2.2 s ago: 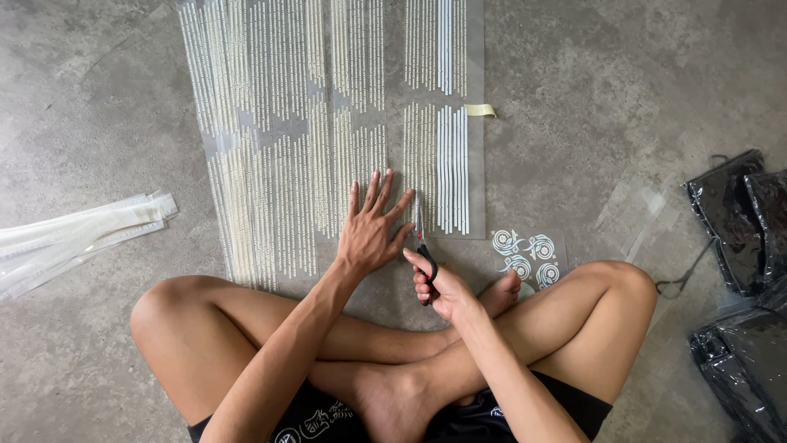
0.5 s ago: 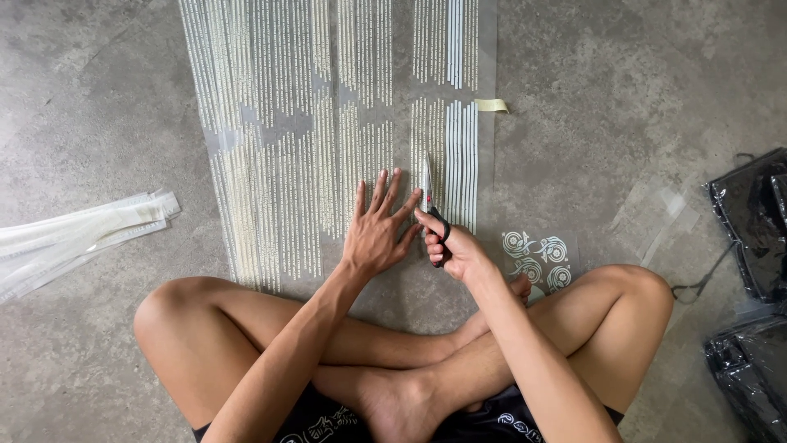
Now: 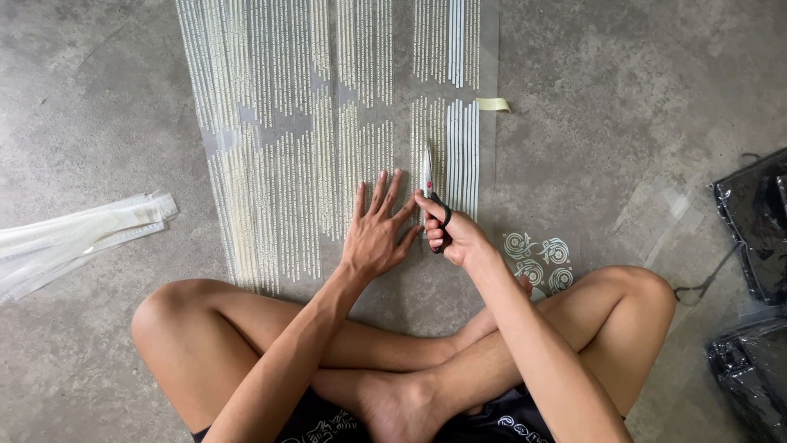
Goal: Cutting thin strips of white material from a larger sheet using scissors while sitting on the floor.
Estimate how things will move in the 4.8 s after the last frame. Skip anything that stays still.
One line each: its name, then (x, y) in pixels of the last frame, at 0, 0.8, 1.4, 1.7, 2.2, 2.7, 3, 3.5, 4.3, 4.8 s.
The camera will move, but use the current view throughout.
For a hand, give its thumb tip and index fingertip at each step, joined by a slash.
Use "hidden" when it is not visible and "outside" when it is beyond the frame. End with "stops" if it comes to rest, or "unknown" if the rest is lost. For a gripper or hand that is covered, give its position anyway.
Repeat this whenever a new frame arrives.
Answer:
black-handled scissors: (429, 188) (426, 162) (429, 139) (428, 129) (429, 163) (425, 199) (427, 190) (427, 175) (431, 149) (432, 128)
clear sheet with white stripes and tape tab: (453, 96) (452, 90) (451, 86) (449, 86) (451, 124) (451, 162) (450, 162) (449, 159) (454, 158) (453, 152)
left hand: (420, 225)/(417, 193) (418, 226)/(417, 189) (418, 225)/(417, 188) (417, 225)/(417, 189) (409, 217)/(408, 179) (415, 231)/(414, 194) (415, 230)/(414, 193) (415, 229)/(414, 191) stops
right hand: (413, 191)/(425, 213) (411, 165)/(421, 187) (415, 142)/(425, 164) (413, 133)/(425, 154) (415, 171)/(426, 190) (410, 211)/(420, 229) (410, 198)/(421, 217) (412, 182)/(424, 201) (415, 152)/(426, 172) (414, 131)/(426, 151)

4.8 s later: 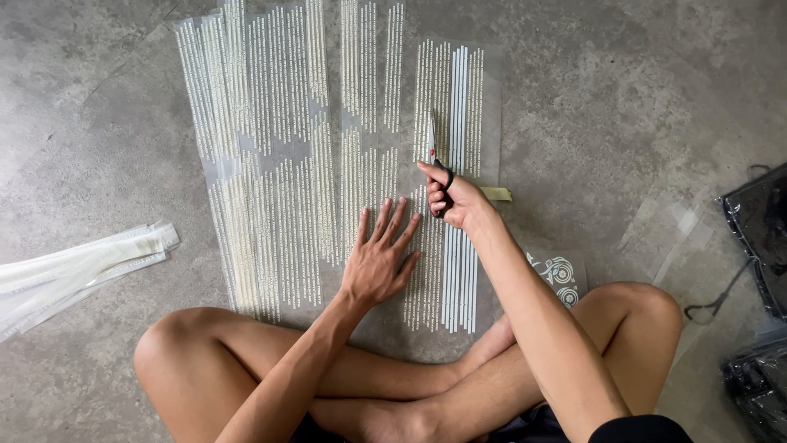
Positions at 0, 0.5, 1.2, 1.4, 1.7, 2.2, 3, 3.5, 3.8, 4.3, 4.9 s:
black-handled scissors: (434, 156) (434, 137) (432, 118) (432, 113) (433, 101) (430, 89) (438, 45) (463, 210) (460, 157) (452, 310) (445, 291)
clear sheet with white stripes and tape tab: (455, 183) (455, 180) (451, 178) (450, 177) (450, 173) (449, 168) (458, 151) (458, 151) (456, 110) (463, 110) (467, 104)
thin cream-printed clear strip: hidden hidden hidden hidden hidden hidden (411, 144) (400, 122) (416, 147) stops
left hand: (419, 254)/(419, 214) (418, 252)/(418, 213) (418, 251)/(417, 212) (418, 251)/(417, 211) (418, 249)/(418, 210) (418, 248)/(418, 210) (418, 250)/(416, 208) (416, 225)/(410, 186) (424, 252)/(423, 212) (432, 241)/(433, 207) (432, 230)/(436, 203)
right hand: (417, 160)/(429, 178) (418, 141)/(431, 160) (420, 122)/(430, 141) (419, 119)/(430, 137) (418, 107)/(429, 125) (415, 92)/(429, 111) (424, 57)/(433, 68) (444, 223)/(462, 225) (440, 177)/(454, 185) (446, 321)/(447, 343) (433, 308)/(439, 324)

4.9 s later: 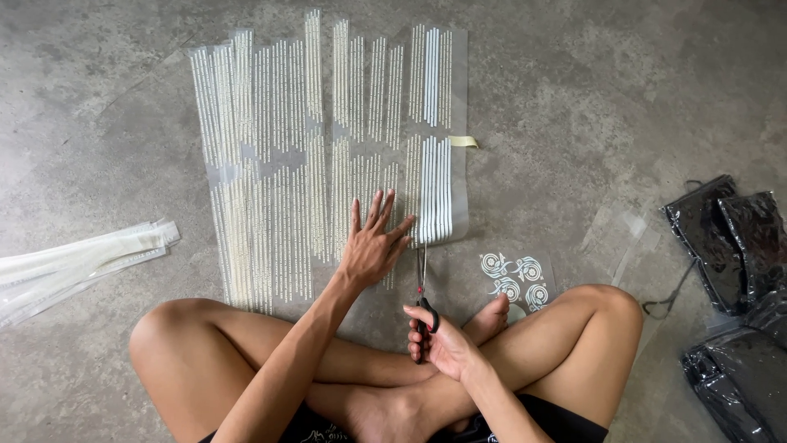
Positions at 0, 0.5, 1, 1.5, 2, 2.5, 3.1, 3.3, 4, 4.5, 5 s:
black-handled scissors: (421, 293) (418, 287) (422, 283) (422, 281) (423, 276) (425, 277) (425, 271) (424, 268) (428, 258) (430, 249) (430, 241)
right hand: (410, 309)/(415, 325) (407, 305)/(410, 318) (405, 298)/(416, 315) (407, 298)/(418, 314) (407, 292)/(417, 307) (410, 292)/(423, 308) (411, 286)/(423, 302) (411, 282)/(422, 299) (417, 271)/(428, 287) (419, 262)/(431, 278) (420, 255)/(432, 270)

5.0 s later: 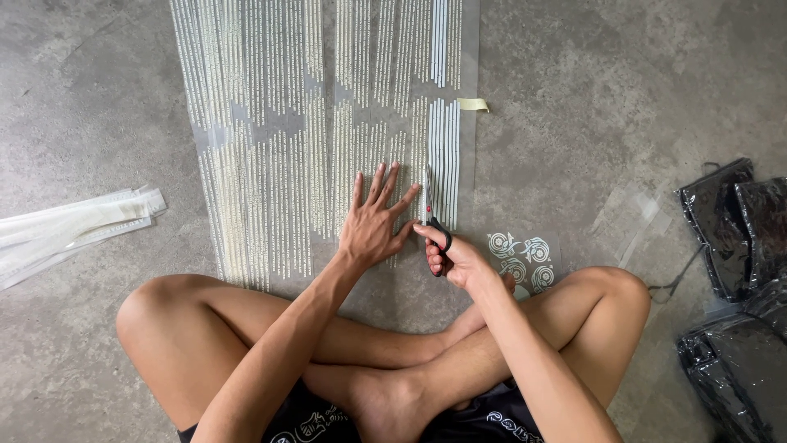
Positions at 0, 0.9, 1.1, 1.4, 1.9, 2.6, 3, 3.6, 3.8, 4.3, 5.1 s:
black-handled scissors: (430, 210) (429, 194) (428, 189) (429, 185) (429, 173) (428, 159) (427, 151) (427, 139) (426, 133) (425, 175) (427, 212)
clear sheet with white stripes and tape tab: (444, 95) (444, 93) (443, 93) (442, 94) (443, 90) (441, 90) (439, 90) (440, 88) (438, 87) (441, 130) (448, 169)
right hand: (418, 225)/(430, 241) (416, 205)/(427, 222) (416, 202)/(427, 218) (414, 195)/(425, 212) (414, 184)/(426, 201) (415, 172)/(427, 188) (414, 162)/(425, 178) (414, 151)/(426, 165) (413, 143)/(424, 158) (413, 186)/(424, 200) (412, 225)/(423, 243)

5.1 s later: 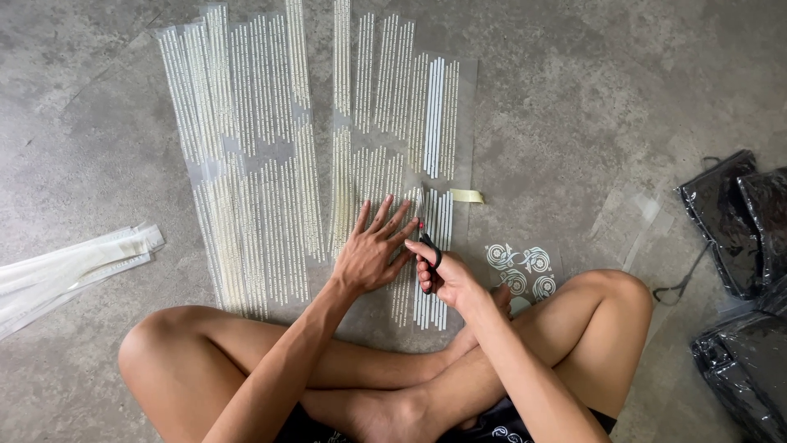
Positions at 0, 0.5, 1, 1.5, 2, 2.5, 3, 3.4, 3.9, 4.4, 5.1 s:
black-handled scissors: (422, 228) (421, 217) (425, 209) (425, 198) (425, 185) (427, 171) (426, 158) (427, 147) (426, 136) (427, 125) (429, 110)
clear sheet with white stripes and tape tab: (439, 183) (440, 183) (441, 183) (441, 182) (441, 178) (440, 175) (440, 172) (440, 170) (442, 166) stops
thin cream-printed clear strip: (398, 148) (399, 148) (401, 149) (401, 148) (400, 146) (401, 143) (400, 141) (400, 139) (400, 135) stops
left hand: (412, 253)/(415, 221) (411, 251)/(416, 221) (407, 248)/(416, 221) (407, 248)/(417, 220) (408, 247)/(418, 218) (408, 245)/(418, 216) (406, 241)/(417, 213) stops
right hand: (408, 241)/(420, 258) (408, 230)/(419, 246) (411, 220)/(422, 237) (409, 206)/(421, 223) (408, 193)/(421, 211) (410, 182)/(423, 197) (411, 167)/(423, 182) (410, 158)/(422, 173) (410, 146)/(422, 161) (411, 135)/(424, 150) (413, 120)/(426, 134)

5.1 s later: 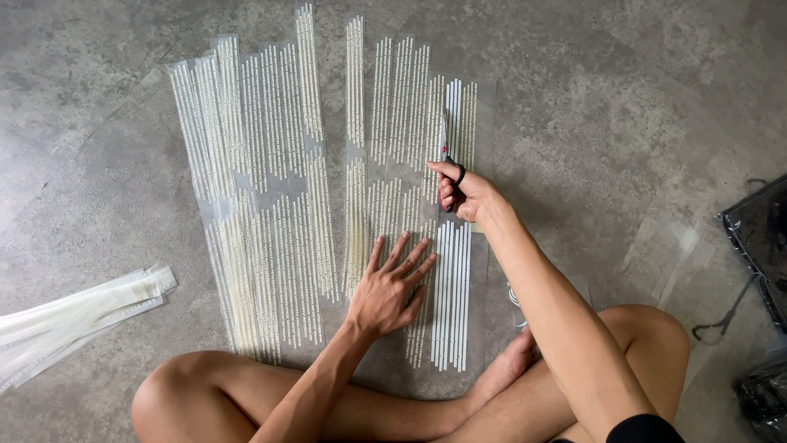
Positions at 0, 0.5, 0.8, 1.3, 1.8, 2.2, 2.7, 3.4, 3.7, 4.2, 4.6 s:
black-handled scissors: (445, 151) (445, 139) (444, 129) (444, 125) (445, 81) (501, 210) (466, 241) (478, 329) (474, 317) (464, 301) (464, 292)
clear sheet with white stripes and tape tab: (459, 219) (457, 216) (455, 212) (449, 215) (458, 173) (458, 173) (480, 168) (478, 134) (476, 126) stops
thin cream-printed clear strip: (416, 178) (414, 178) (411, 175) (406, 177) (400, 169) (366, 145) (389, 180) (395, 150) stops
thin cream-printed clear strip: hidden hidden hidden hidden (420, 206) (389, 166) (401, 189) (423, 168) stops
left hand: (422, 289)/(436, 258) (422, 290)/(435, 257) (421, 289)/(434, 257) (417, 291)/(430, 256) (419, 289)/(428, 251) (395, 249)/(394, 211) (418, 266)/(405, 223) (456, 270)/(443, 230) (457, 261)/(444, 224) (446, 247)/(442, 218) (450, 248)/(443, 219)
right hand: (428, 163)/(442, 176) (432, 150)/(445, 162) (429, 142)/(443, 154) (431, 137)/(442, 144) (431, 94)/(442, 103) (470, 232)/(471, 237) (462, 256)/(477, 247) (473, 343)/(472, 362) (464, 333)/(467, 351) (454, 320)/(458, 336) (448, 309)/(453, 322)

